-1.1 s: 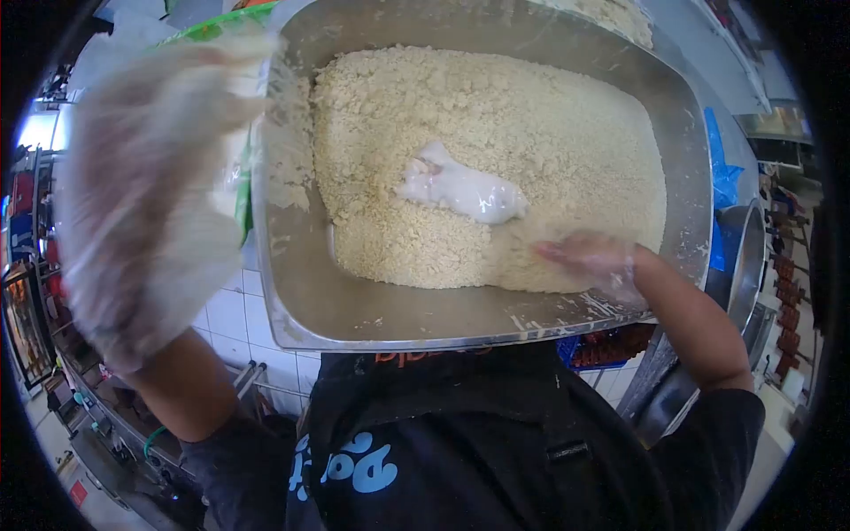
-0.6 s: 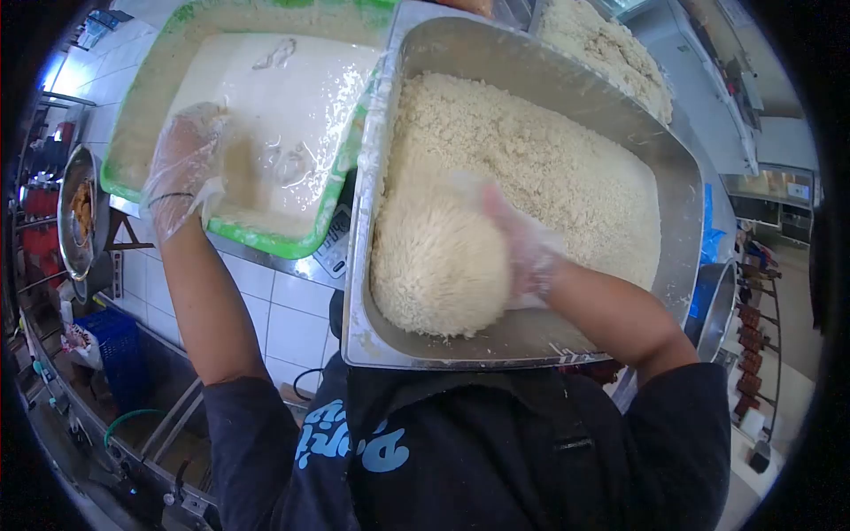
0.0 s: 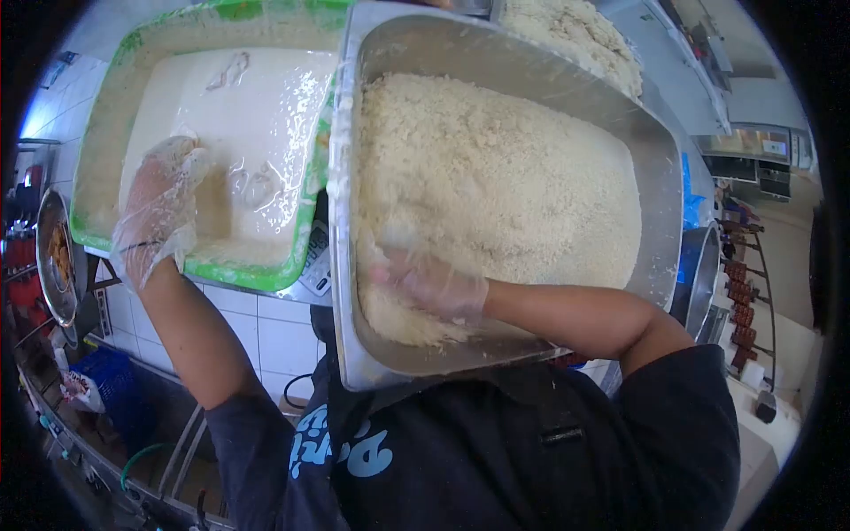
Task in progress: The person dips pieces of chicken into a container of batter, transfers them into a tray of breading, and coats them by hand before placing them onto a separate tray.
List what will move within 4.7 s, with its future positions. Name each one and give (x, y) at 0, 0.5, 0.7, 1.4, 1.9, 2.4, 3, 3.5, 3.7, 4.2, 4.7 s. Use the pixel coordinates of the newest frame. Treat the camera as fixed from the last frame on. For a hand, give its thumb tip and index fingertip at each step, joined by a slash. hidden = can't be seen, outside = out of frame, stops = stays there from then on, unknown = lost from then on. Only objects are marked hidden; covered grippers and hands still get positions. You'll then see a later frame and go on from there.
battered raw chicken piece: hidden hidden hidden (475, 237) (514, 171) (514, 171) (514, 171) (514, 171) (514, 171) (514, 171) (510, 184)
left hand: (201, 161)/(190, 142) (201, 161)/(187, 142) (202, 163)/(193, 148) (213, 162)/(203, 153) (211, 159)/(200, 151) (215, 160)/(204, 153) (208, 161)/(199, 146) (212, 159)/(201, 147) stops
right hand: (378, 254)/(373, 256) (492, 161)/(491, 155) (451, 172)/(460, 160) (487, 243)/(478, 221) (565, 243)/(571, 203) (381, 237)/(373, 240) (524, 170)/(525, 148) (461, 156)/(472, 111) (437, 176)/(441, 134) (434, 221)/(427, 201) (497, 125)/(500, 117)

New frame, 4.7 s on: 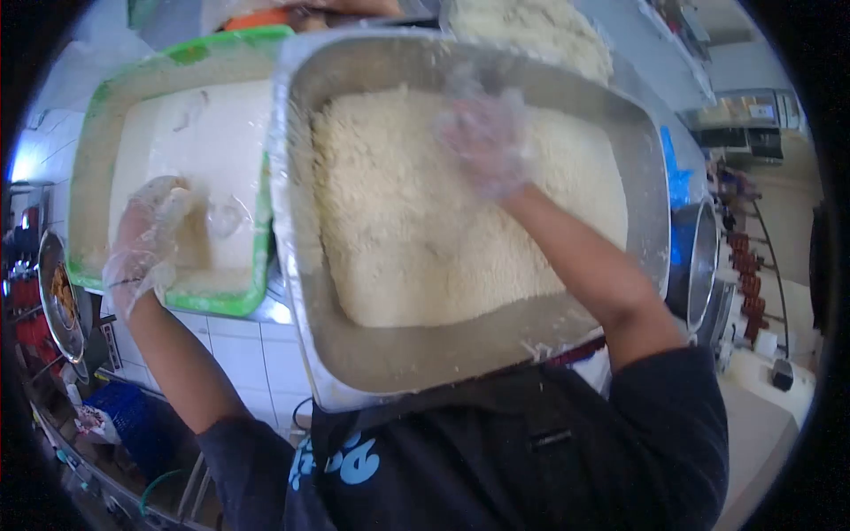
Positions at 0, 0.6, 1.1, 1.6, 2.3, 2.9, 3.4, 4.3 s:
battered raw chicken piece: (477, 187) (471, 205) (485, 210) hidden hidden hidden hidden hidden
left hand: (185, 202)/(180, 190) (181, 201)/(175, 187) (183, 199)/(178, 189) (177, 212)/(170, 206) (153, 210)/(143, 180) (205, 342)/(160, 325) (498, 192)/(486, 186) (554, 233)/(557, 213)
right hand: (458, 128)/(463, 119) (505, 181)/(495, 167) (495, 275)/(480, 256) (414, 219)/(411, 205) (170, 157)/(141, 121) (164, 96)/(156, 88) (617, 304)/(587, 287) unknown

